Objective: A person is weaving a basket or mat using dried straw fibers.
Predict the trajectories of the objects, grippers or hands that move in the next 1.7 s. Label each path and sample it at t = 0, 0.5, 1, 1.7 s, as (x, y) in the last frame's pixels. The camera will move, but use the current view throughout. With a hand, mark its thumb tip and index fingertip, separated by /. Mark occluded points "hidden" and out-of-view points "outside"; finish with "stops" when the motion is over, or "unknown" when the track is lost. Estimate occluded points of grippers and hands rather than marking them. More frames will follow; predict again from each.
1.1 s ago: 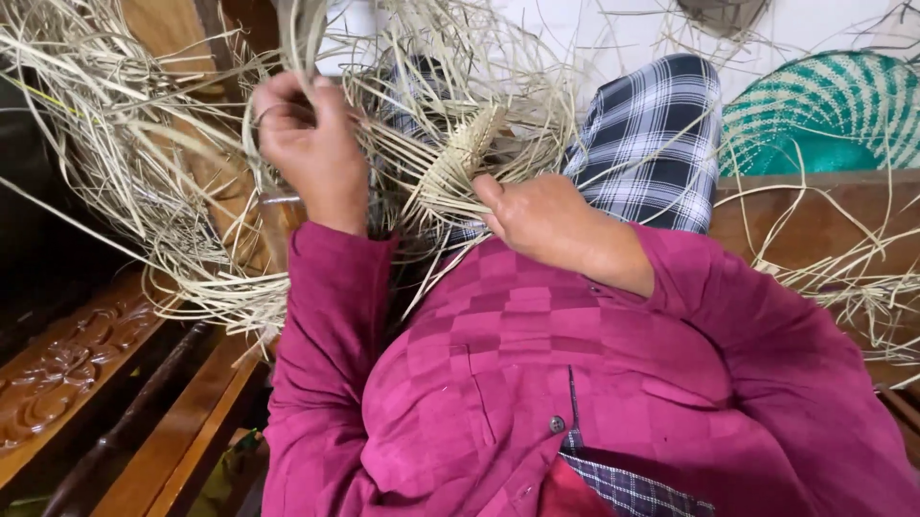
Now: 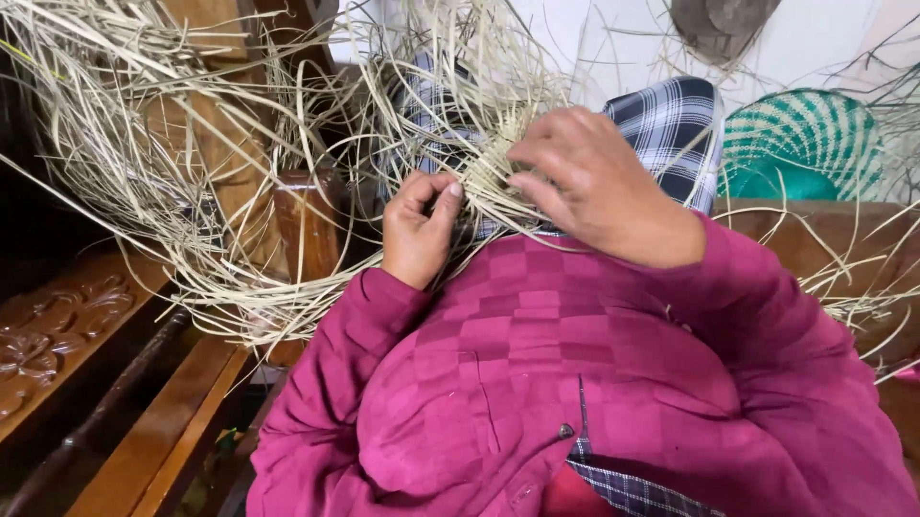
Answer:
partly woven straw basket: (497, 162) (485, 173) (470, 173) (464, 184)
right hand: (512, 186)/(510, 155) (485, 182)/(493, 169) (483, 181)/(461, 162) (462, 195)/(453, 187)

